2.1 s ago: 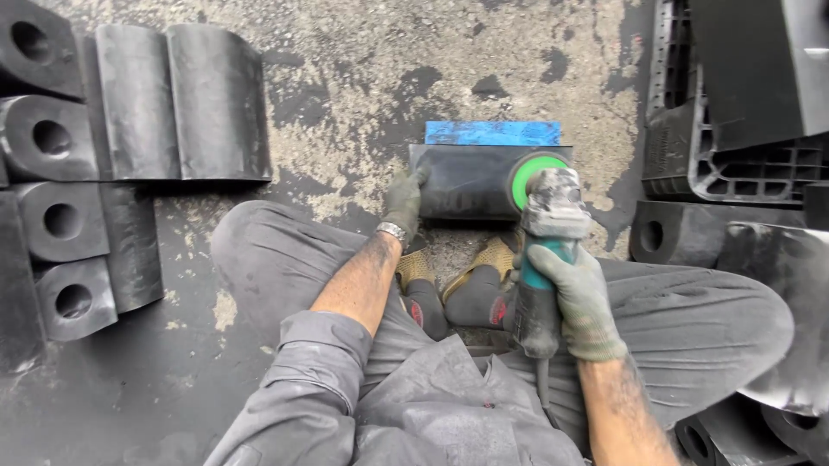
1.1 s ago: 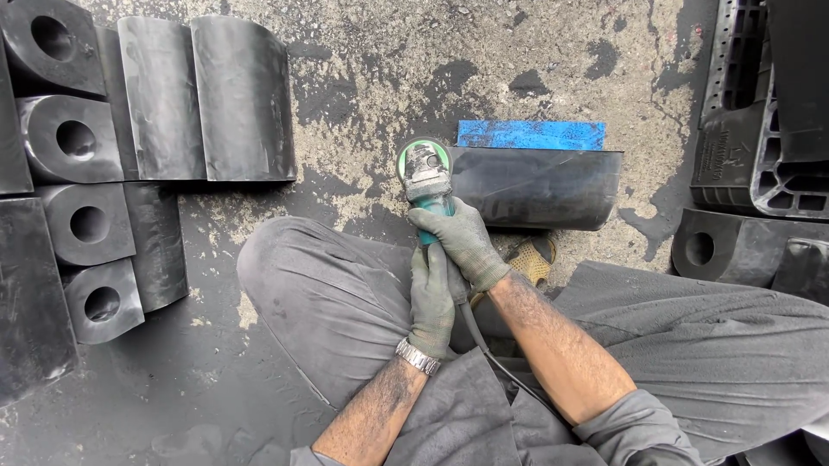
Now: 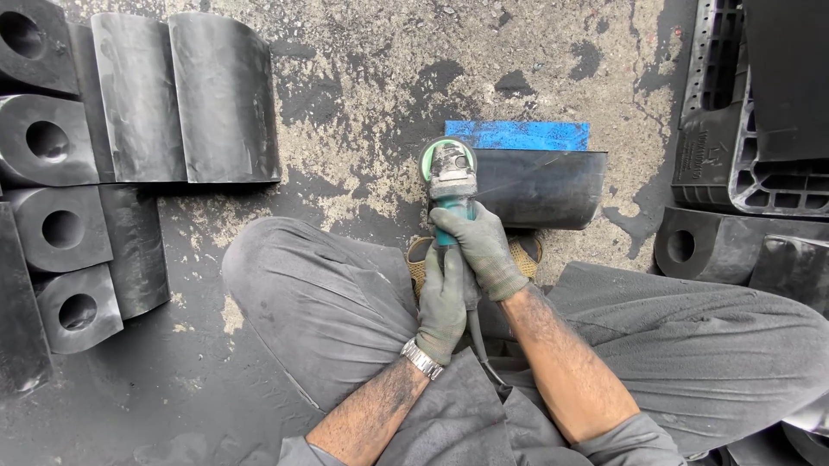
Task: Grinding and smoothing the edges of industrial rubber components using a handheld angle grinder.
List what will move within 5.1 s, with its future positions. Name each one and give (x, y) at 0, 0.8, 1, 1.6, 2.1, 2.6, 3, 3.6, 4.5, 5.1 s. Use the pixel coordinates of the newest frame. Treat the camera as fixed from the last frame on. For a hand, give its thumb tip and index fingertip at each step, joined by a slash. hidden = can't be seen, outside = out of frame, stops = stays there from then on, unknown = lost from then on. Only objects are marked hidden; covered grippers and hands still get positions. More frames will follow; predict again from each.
teal angle grinder with green disc: (453, 216) (525, 220) (520, 218) (565, 212) (601, 213) (568, 213) (538, 212) (555, 206) (679, 279) outside
black D-shaped rubber block: (521, 189) (521, 189) (521, 189) (521, 189) (521, 189) (525, 175) (521, 169) (514, 170) (518, 178) (534, 203)
left hand: (452, 253)/(446, 241) (521, 257)/(508, 241) (515, 262)/(493, 236) (557, 251)/(540, 231) (565, 250)/(564, 231) (495, 216)/(482, 161) (490, 214)/(483, 160) (491, 214)/(482, 159) (516, 213)/(499, 176) outside
right hand: (437, 215)/(443, 212) (515, 210)/(515, 207) (508, 209)/(507, 209) (556, 203)/(553, 202) (595, 201)/(586, 201) (556, 206)/(555, 205) (528, 203)/(527, 202) (549, 196)/(546, 196) (701, 296)/(651, 254) outside

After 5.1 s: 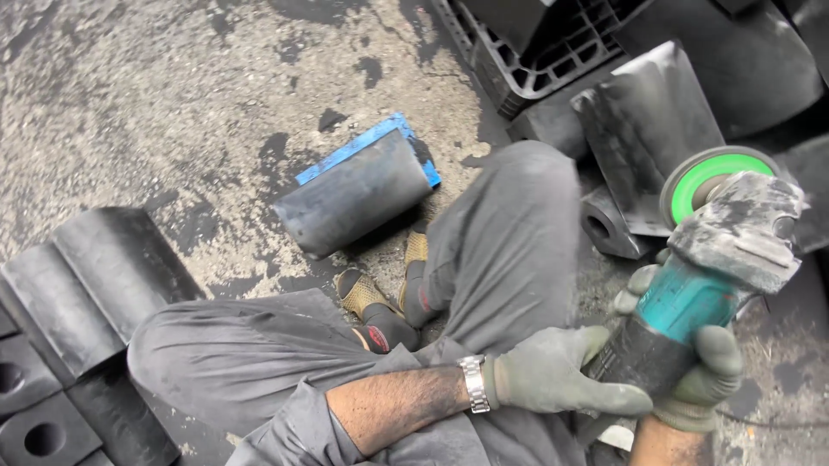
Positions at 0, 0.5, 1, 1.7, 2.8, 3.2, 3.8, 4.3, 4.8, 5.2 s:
teal angle grinder with green disc: (693, 285) (614, 305) (545, 259) (545, 260) (538, 265) stops
black D-shaped rubber block: (352, 194) (352, 194) (352, 194) (368, 202) (324, 219) (307, 239) (324, 208) (302, 174) (333, 231) (332, 370)
left hand: (641, 407)/(611, 380) (557, 387)/(576, 381) (316, 245)/(334, 243) (298, 241)/(293, 237) (255, 241)/(277, 245) (237, 237)/(254, 227) (307, 254)/(323, 243) (302, 235)/(319, 228) (283, 317)/(306, 294) (305, 447)/(320, 426)
right hand: (711, 330)/(666, 261) (585, 312)/(596, 303) (528, 272)/(564, 254) (536, 277)/(566, 250) (357, 232)/(350, 201) (339, 257)/(327, 233) (334, 251)/(318, 230) (294, 225)/(285, 194) (304, 208)/(314, 182) (277, 355)/(283, 326)

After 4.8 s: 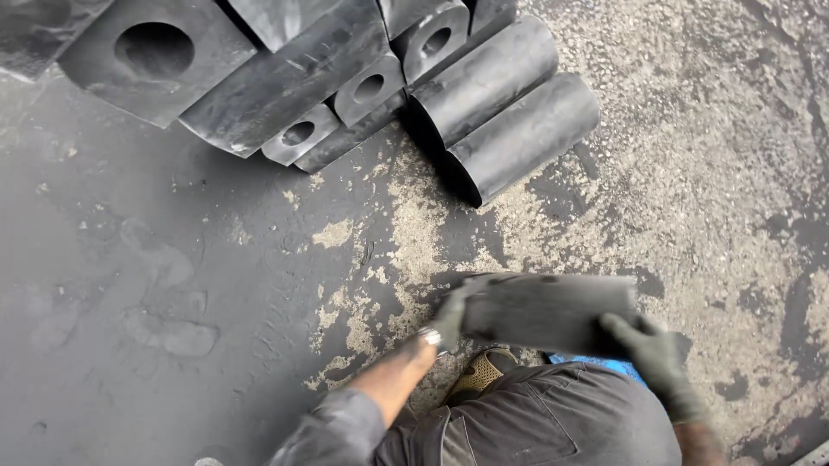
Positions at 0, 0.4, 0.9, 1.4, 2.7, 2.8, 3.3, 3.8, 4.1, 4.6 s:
black D-shaped rubber block: (549, 312) (402, 302) (377, 171) (405, 169) hidden hidden (479, 151) stops
left hand: (483, 278)/(487, 282) (333, 286)/(339, 285) (297, 173)/(319, 179) (317, 173)/(329, 185) outside outside outside outside/(787, 398) (827, 417)/(767, 374) (803, 406)/(750, 366)
right hand: (609, 320)/(621, 317) (473, 304)/(478, 282) (601, 380)/(580, 360) outside/(609, 457) outside outside outside outside outside outside

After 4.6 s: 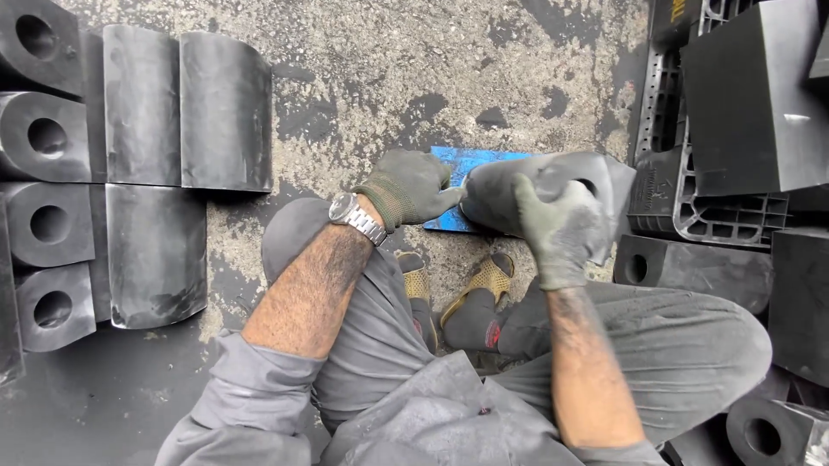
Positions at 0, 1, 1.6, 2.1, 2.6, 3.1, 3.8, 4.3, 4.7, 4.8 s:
teal angle grinder with green disc: hidden hidden (586, 361) (600, 355) (812, 427) (703, 397) (588, 337) (551, 343) (554, 345) (546, 345)
black D-shaped rubber block with whitish scuffs: (547, 197) (532, 198) (517, 179) (517, 174) (520, 183) (513, 189) (520, 201) stops
left hand: (461, 193)/(433, 193) (590, 248)/(559, 199) (508, 236)/(535, 195) (534, 233)/(523, 207) (515, 242)/(519, 216) (523, 254)/(518, 229) (582, 448)/(556, 385) (551, 416)/(531, 414) (552, 416)/(525, 417) (547, 415)/(523, 411)
right hand: (514, 179)/(555, 193) (675, 437)/(666, 437) (562, 359)/(576, 356) (593, 352)/(589, 351) (828, 444)/(799, 399) (742, 436)/(676, 369) (590, 347)/(571, 321) (547, 347)/(536, 337) (548, 348)/(538, 338) (541, 347)/(531, 334)

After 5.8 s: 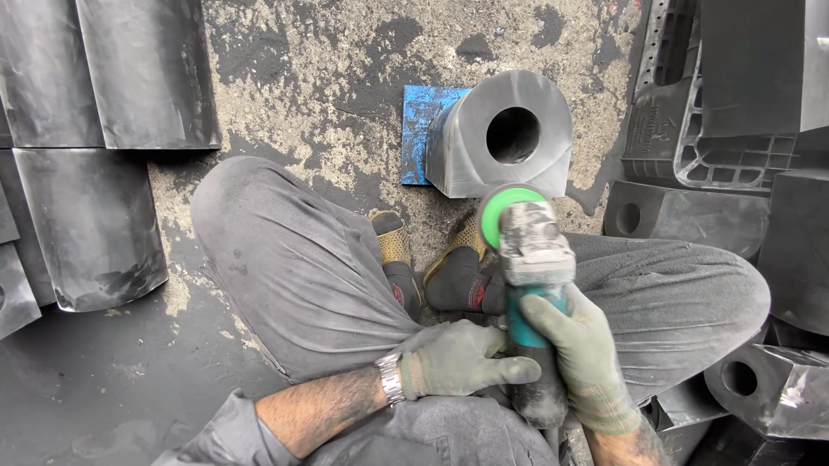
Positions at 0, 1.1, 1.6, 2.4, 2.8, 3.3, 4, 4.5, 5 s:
teal angle grinder with green disc: (535, 295) (522, 276) (516, 261) (499, 236) (496, 245) (497, 253) (525, 286) (532, 295) (524, 291)
left hand: (532, 370)/(504, 363) (518, 349)/(494, 348) (511, 341)/(484, 342) (498, 311)/(486, 313) (493, 315)/(481, 316) (494, 328)/(473, 329) (515, 355)/(490, 352) (520, 365)/(484, 364) (515, 357)/(481, 358)
right hand: (531, 299)/(523, 287) (514, 278)/(507, 263) (506, 265)/(501, 253) (491, 237)/(485, 229) (493, 245)/(486, 237) (493, 256)/(487, 244) (521, 286)/(517, 271) (524, 295)/(520, 283) (515, 292)/(512, 276)

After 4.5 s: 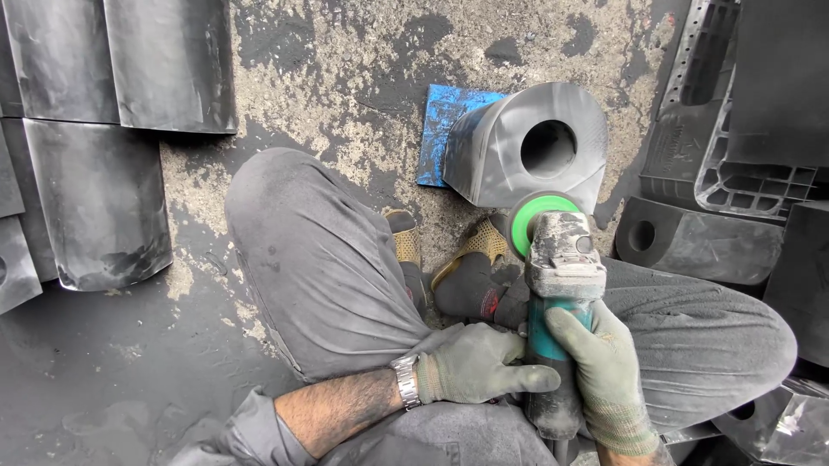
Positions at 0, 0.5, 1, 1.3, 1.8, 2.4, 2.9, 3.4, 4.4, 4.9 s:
teal angle grinder with green disc: (560, 311) (553, 307) (553, 301) (534, 246) (541, 245) (628, 325) (617, 333) (620, 342) (601, 322) (605, 333)
black D-shaped rubber block with whitish scuffs: (531, 146) (531, 146) (531, 146) (531, 146) (531, 146) (531, 146) (537, 154) (520, 156) (516, 176) (524, 178)
left hand: (547, 382)/(501, 374) (543, 374)/(499, 368) (538, 367)/(503, 360) (532, 324)/(506, 321) (536, 321)/(518, 317) (601, 434)/(553, 374) (525, 176)/(521, 142) (548, 116)/(545, 104) (524, 172)/(477, 141) (525, 168)/(476, 151)
right hand: (553, 311)/(545, 297) (546, 307)/(539, 289) (546, 299)/(539, 282) (532, 251)/(525, 239) (538, 250)/(529, 236) (617, 329)/(614, 312) (610, 337)/(605, 315) (613, 345)/(607, 326) (578, 325)/(591, 308) (580, 334)/(592, 314)

